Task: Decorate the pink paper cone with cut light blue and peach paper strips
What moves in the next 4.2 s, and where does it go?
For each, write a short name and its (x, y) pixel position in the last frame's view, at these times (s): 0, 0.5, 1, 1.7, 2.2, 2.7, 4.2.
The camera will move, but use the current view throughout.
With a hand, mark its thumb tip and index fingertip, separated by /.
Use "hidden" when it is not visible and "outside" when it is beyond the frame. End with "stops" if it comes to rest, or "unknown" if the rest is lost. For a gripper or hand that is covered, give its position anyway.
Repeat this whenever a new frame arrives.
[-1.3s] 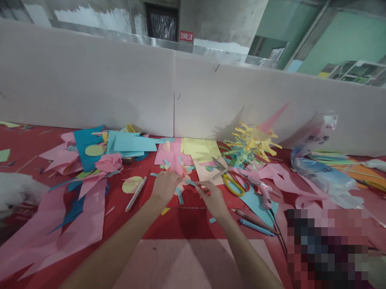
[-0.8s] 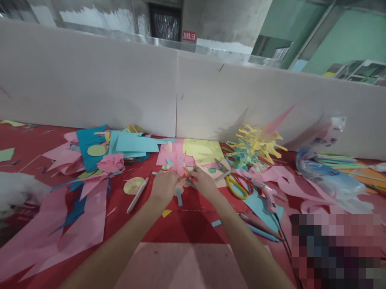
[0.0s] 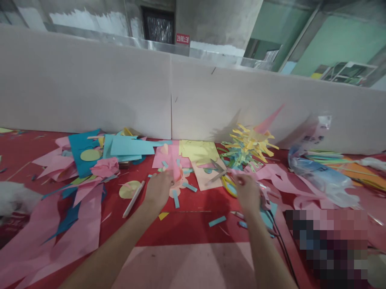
pink hot glue gun: (263, 189) (256, 187) (249, 183) (233, 183) (235, 185) (267, 194) (275, 204)
peach paper strip: (179, 177) (159, 142) (196, 184) (194, 188) (192, 184) (194, 189) (203, 186)
left hand: (170, 182)/(171, 187) (161, 159)/(163, 158) (192, 184)/(190, 182) (190, 185)/(187, 182) (189, 184)/(186, 183) (191, 187)/(189, 185) (200, 193)/(202, 195)

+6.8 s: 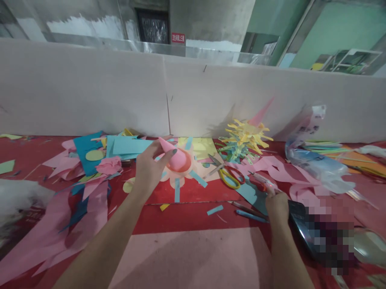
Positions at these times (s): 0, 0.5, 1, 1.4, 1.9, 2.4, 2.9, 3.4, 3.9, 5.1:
pink paper cone with flower-shaped base: (176, 158) (186, 166) (180, 172) stops
pink hot glue gun: (264, 184) (269, 178) (232, 179) (214, 184) (202, 183) (205, 182) (206, 182) (205, 182) (208, 181) (210, 182)
peach paper strip: (183, 169) (192, 176) (185, 180) (185, 179) (184, 178) (185, 178) stops
left hand: (175, 151)/(173, 140) (187, 156)/(189, 149) (178, 180)/(180, 179) (178, 182)/(179, 187) (178, 182)/(180, 186) (178, 182)/(180, 187) (180, 181)/(180, 187) (180, 181)/(179, 185) (179, 182)/(181, 187) (187, 183)/(184, 189)
right hand: (269, 187)/(274, 190) (269, 183)/(278, 186) (227, 187)/(238, 183) (214, 194)/(222, 187) (204, 193)/(209, 187) (209, 192)/(213, 188) (208, 192)/(213, 188) (210, 193)/(213, 188) (212, 191)/(215, 187) (212, 193)/(217, 188)

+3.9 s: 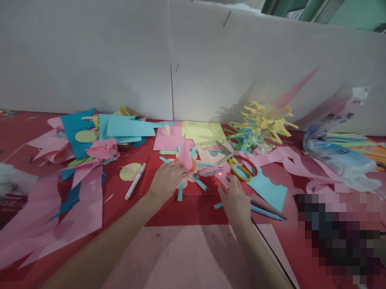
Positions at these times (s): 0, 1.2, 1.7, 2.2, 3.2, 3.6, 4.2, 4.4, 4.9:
pink hot glue gun: (217, 172) (219, 173) (225, 172) (239, 168) (208, 173) (207, 174) (213, 172) stops
left hand: (185, 172)/(186, 177) (194, 173)/(189, 180) (188, 154)/(184, 148) (185, 145)/(181, 140) (184, 170)/(183, 173) (184, 171)/(184, 176) (185, 170)/(185, 177) (186, 171)/(185, 174) (190, 170)/(188, 177)
right hand: (221, 184)/(225, 179) (222, 185)/(227, 180) (227, 183)/(234, 177) (236, 178)/(248, 172) (212, 186)/(216, 180) (212, 186)/(215, 180) (217, 185)/(221, 179) stops

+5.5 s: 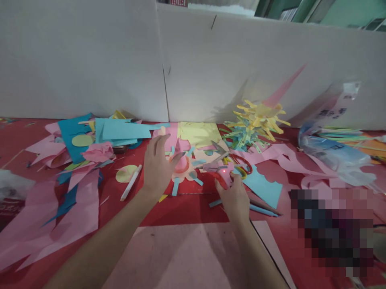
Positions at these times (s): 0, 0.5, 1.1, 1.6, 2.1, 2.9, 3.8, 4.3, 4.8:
pink hot glue gun: (221, 170) (232, 167) (207, 173) (204, 173) (210, 172) (211, 172) (231, 169) (240, 167) (210, 171)
left hand: (181, 153)/(172, 140) (181, 147)/(181, 142) (183, 171)/(183, 174) (182, 170)/(182, 177) (182, 171)/(182, 178) (184, 172)/(184, 175) (182, 147)/(180, 140) (184, 159)/(184, 145) unknown
right hand: (218, 180)/(229, 175) (227, 176)/(239, 173) (210, 186)/(215, 179) (209, 187)/(212, 180) (213, 185)/(216, 179) (214, 184)/(218, 179) (226, 176)/(237, 174) (235, 174)/(246, 173) (210, 183)/(217, 176)

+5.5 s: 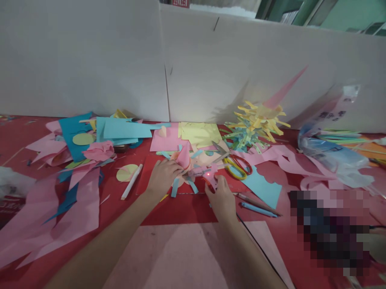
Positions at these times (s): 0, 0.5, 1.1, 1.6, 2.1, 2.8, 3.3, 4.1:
pink hot glue gun: (206, 173) (210, 172) (211, 171) (213, 171) (238, 167) (220, 173) (209, 178) (210, 178)
left hand: (179, 170)/(181, 175) (179, 170)/(180, 175) (179, 170)/(181, 174) (183, 167)/(179, 164) (185, 146)/(185, 137) (178, 176)/(182, 180) stops
right hand: (209, 184)/(213, 178) (211, 182)/(216, 177) (213, 182)/(217, 177) (213, 181)/(221, 175) (232, 175)/(243, 174) (218, 186)/(227, 179) (209, 191)/(216, 185) (212, 191)/(216, 184)

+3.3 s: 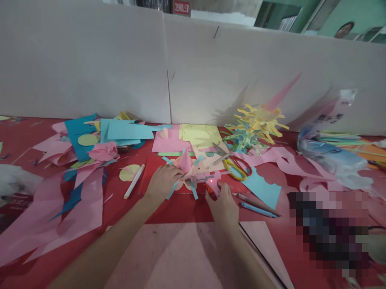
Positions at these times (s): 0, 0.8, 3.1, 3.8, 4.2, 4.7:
pink paper cone with flower-shaped base: (185, 162) (184, 163) (184, 163) (185, 163) (186, 163) (184, 152)
pink hot glue gun: (209, 178) (210, 178) (212, 177) (213, 178) (215, 178) (230, 173)
left hand: (180, 174)/(182, 179) (179, 175)/(181, 179) (183, 176)/(186, 179) (183, 179)/(186, 182) (186, 168)/(181, 162) (182, 149)/(181, 143)
right hand: (210, 191)/(216, 185) (213, 190)/(217, 185) (216, 190)/(219, 185) (213, 189)/(220, 184) (214, 189)/(222, 184) (224, 183)/(237, 180)

